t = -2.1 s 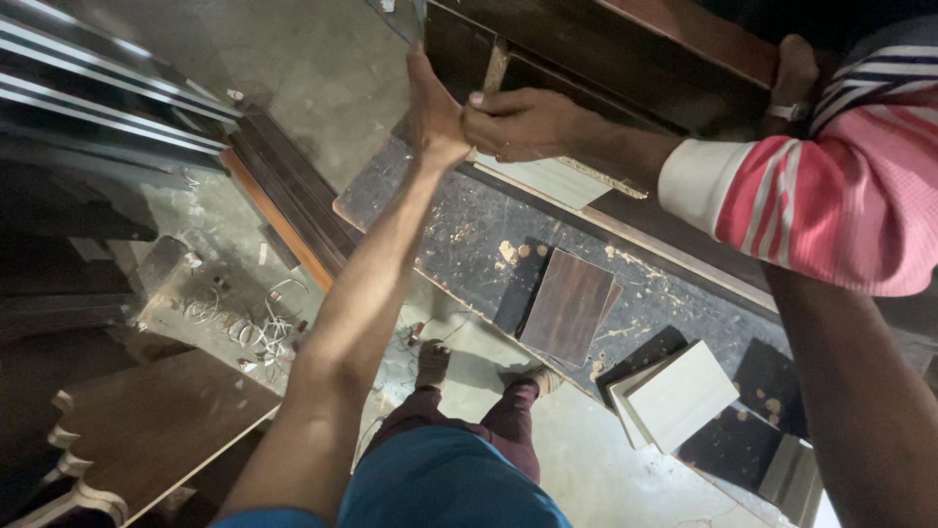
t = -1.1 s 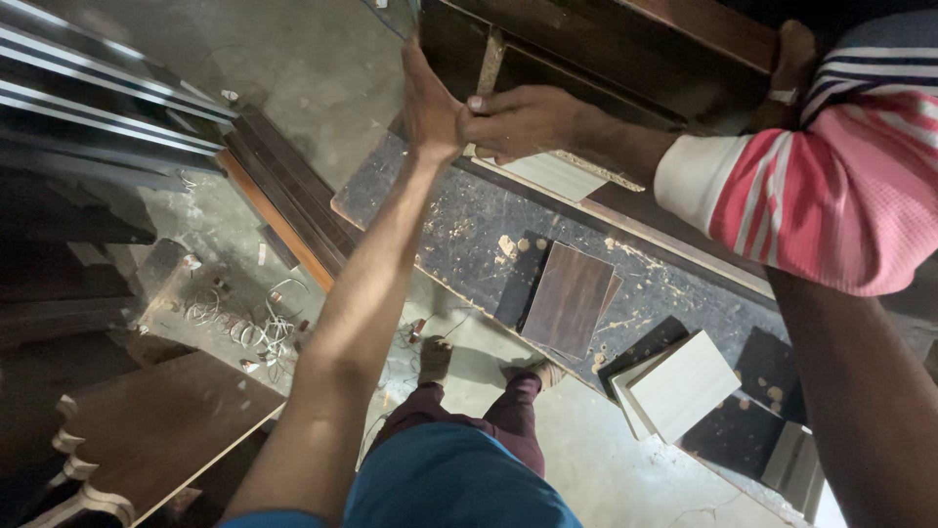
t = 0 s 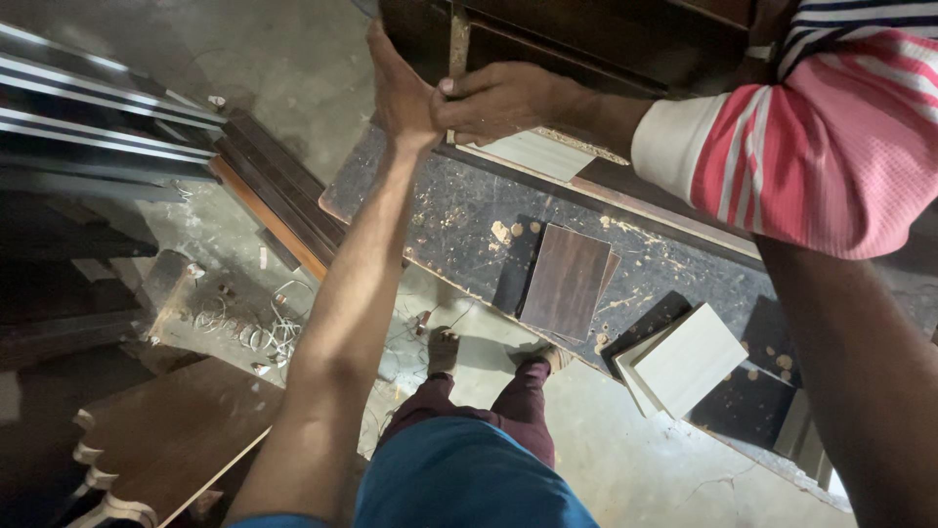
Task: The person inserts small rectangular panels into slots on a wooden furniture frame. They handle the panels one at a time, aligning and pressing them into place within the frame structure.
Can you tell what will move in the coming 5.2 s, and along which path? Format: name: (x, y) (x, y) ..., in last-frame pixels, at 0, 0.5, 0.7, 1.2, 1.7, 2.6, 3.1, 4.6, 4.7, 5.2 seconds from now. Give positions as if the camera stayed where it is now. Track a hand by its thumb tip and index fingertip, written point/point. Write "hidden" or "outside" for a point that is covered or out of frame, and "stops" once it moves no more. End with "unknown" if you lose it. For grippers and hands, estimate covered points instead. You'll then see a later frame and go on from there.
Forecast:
dark panel with raw chipboard edge: (457, 62) (465, 58) (466, 53) (451, 77) (452, 85) (452, 86) (461, 82) (466, 102) (466, 98) (468, 95)
left hand: (460, 65)/(380, 15) (457, 59)/(394, 10) (457, 59)/(393, 13) (450, 15)/outside (459, 11)/outside (459, 4)/outside (464, 6)/outside (482, 58)/(468, 4) (482, 62)/(469, 7) (475, 74)/outside
right hand: (465, 82)/(461, 71) (483, 71)/(466, 68) (520, 59)/(491, 46) (666, 82)/outside (667, 88)/outside (656, 93)/outside (649, 106)/outside (667, 98)/(749, 2) (669, 94)/outside (681, 91)/outside

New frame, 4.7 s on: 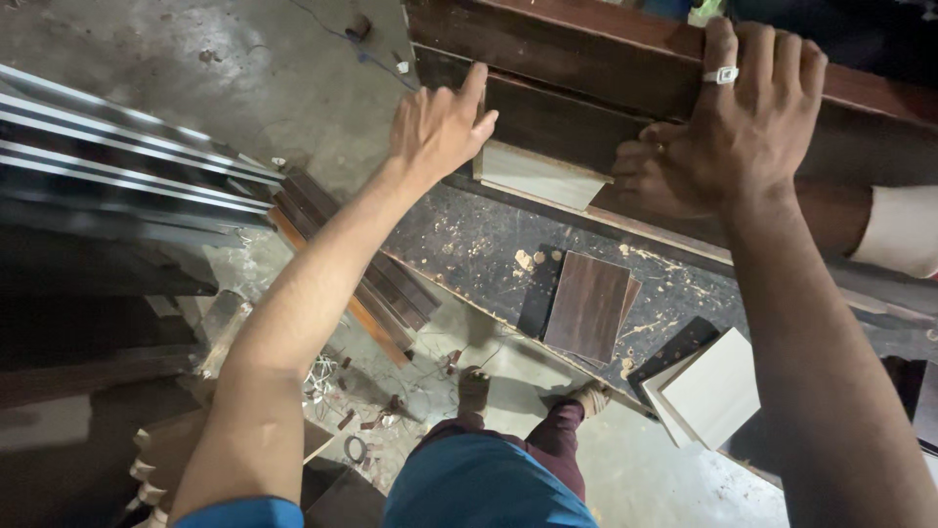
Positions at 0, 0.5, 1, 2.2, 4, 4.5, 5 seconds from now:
dark panel with raw chipboard edge: (479, 147) (480, 144) (476, 155) hidden (477, 152) (440, 220) (481, 258)
left hand: (492, 116)/(478, 72) (486, 127)/(477, 58) (472, 125)/(480, 53) (468, 130)/(470, 58) (480, 109)/(475, 94) (428, 236)/(419, 216) (526, 214)/(497, 206)
right hand: (663, 130)/(724, 40) (674, 126)/(730, 26) (690, 125)/(726, 44) (709, 124)/(736, 41) unknown

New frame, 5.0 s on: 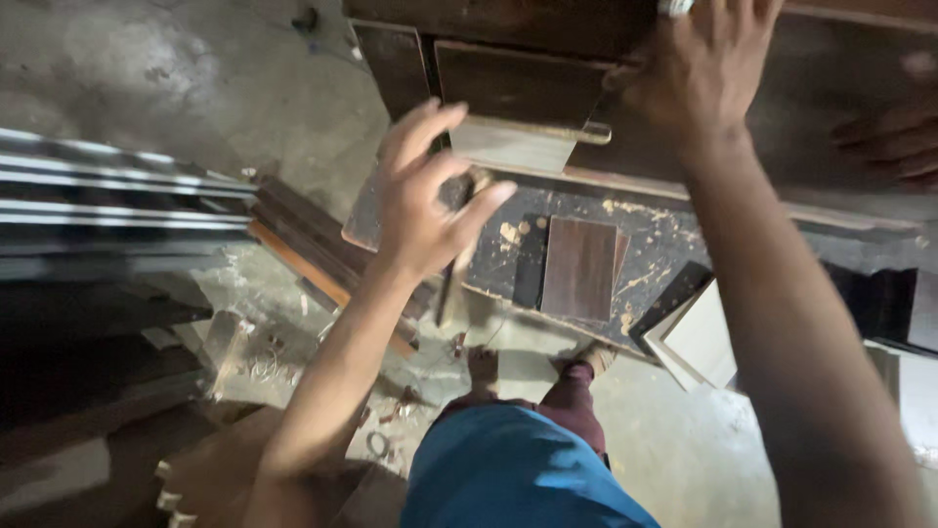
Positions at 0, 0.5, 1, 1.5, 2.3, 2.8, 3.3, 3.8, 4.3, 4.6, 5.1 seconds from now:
dark panel with raw chipboard edge: (460, 242) (560, 112) (530, 145) (558, 124) (592, 124) (572, 123) (553, 121) (534, 119) (510, 115) (520, 110) (566, 120)
narrow wooden spacer strip: (533, 126) (533, 126) (527, 176) (593, 261) stops
dark panel with reddish-brown edge: (925, 308) (925, 308) (925, 308) (925, 308) (925, 308) (925, 308) (925, 308) (925, 308) outside outside outside
left hand: (497, 187)/(466, 184) (611, 67)/(587, 35) (623, 70)/(589, 37) (626, 73)/(600, 55) (619, 62)/outside unknown

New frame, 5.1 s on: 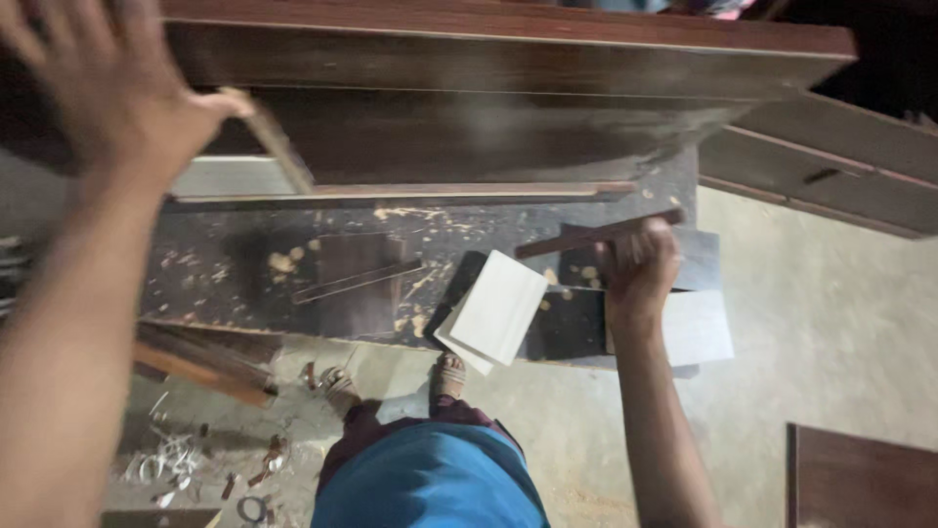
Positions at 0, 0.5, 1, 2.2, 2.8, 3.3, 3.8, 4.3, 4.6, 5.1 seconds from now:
dark panel with raw chipboard edge: (276, 142) (271, 147) (267, 158) (284, 164) stops
dark panel with reddish-brown edge: (601, 238) (324, 294) (322, 210) (313, 182) (350, 174) (359, 170) (346, 167) (348, 170) (346, 165) (373, 164)
right hand: (645, 230)/(653, 220) (509, 217)/(524, 207) (402, 190)/(389, 167) (379, 156)/(384, 161) (389, 159)/(397, 157) (388, 155)/(383, 166) (392, 158)/(387, 160) (375, 161)/(367, 162) (368, 159)/(358, 160) (339, 155)/(325, 156)

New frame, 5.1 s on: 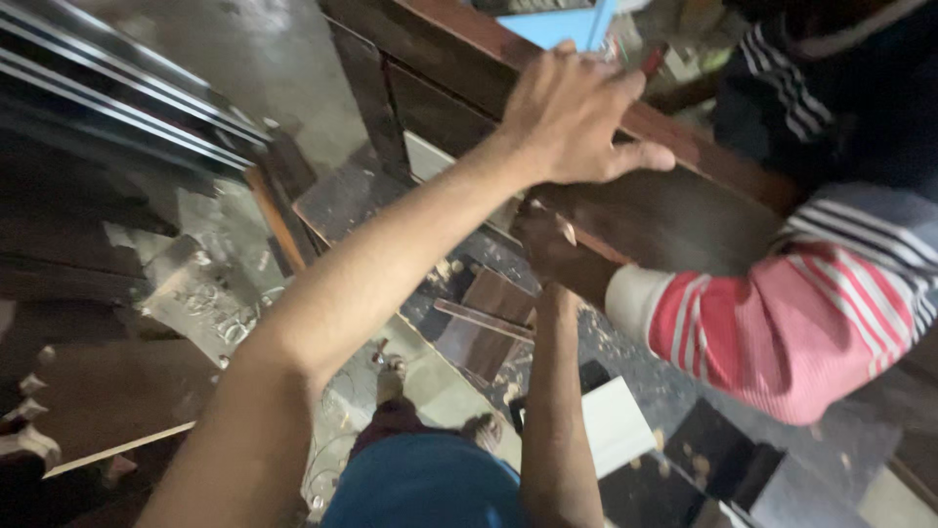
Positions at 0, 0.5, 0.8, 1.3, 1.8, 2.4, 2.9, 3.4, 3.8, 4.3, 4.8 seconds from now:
dark panel with reddish-brown edge: (577, 242) (565, 224) (558, 217) (550, 213) (550, 211) stops
left hand: (670, 165)/(612, 96) (667, 162)/(617, 89) (669, 167)/(626, 87) (677, 169)/(649, 60) (684, 168)/(654, 61) (689, 172)/(644, 79) (689, 174)/(646, 75) (689, 170)/(653, 68) (691, 173)/(647, 78) (690, 174)/(643, 78) (693, 166)/(653, 77)
right hand: (547, 215)/(536, 209) (570, 224)/(557, 218) (576, 231)/(563, 224) (576, 232)/(551, 222) stops

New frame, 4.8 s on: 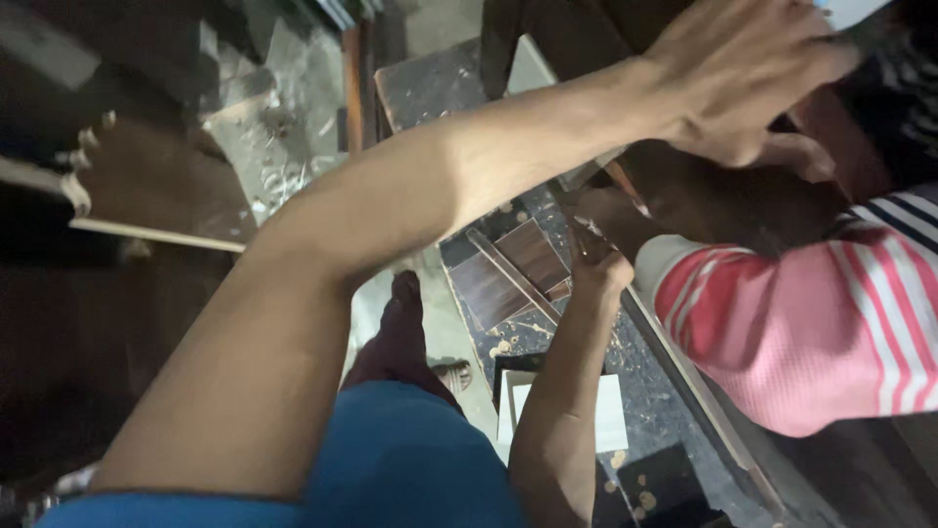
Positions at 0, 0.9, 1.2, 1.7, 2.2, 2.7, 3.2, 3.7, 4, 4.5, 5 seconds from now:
dark panel with raw chipboard edge: (589, 169) (589, 169) (626, 148) (633, 144) (626, 133) (627, 136) (614, 137) (616, 140) (611, 143) (603, 141) (602, 142)
dark panel with reddish-brown edge: (623, 191) (636, 192) (641, 194) (651, 223) (652, 210) (646, 211) (637, 203) (641, 202) (638, 207) stops
left hand: (831, 181)/(825, 66) (762, 161)/(825, 53) (701, 83)/(838, 35) (719, 66)/(817, 36) (682, 73)/(798, 16) (684, 80)/(796, 24) (668, 63)/(757, 19) (671, 61)/(783, 5) (670, 74)/(786, 13) (659, 80)/(788, 14) (656, 81)/(777, 15)
right hand: (640, 225)/(616, 206) (645, 221)/(627, 213) (644, 218)/(625, 216) (654, 205)/(629, 230) (706, 255)/(674, 248) (698, 252)/(665, 257) (692, 246)/(660, 264) (693, 247)/(665, 257) (687, 250)/(663, 257) (688, 246)/(652, 260) (679, 249)/(645, 258)

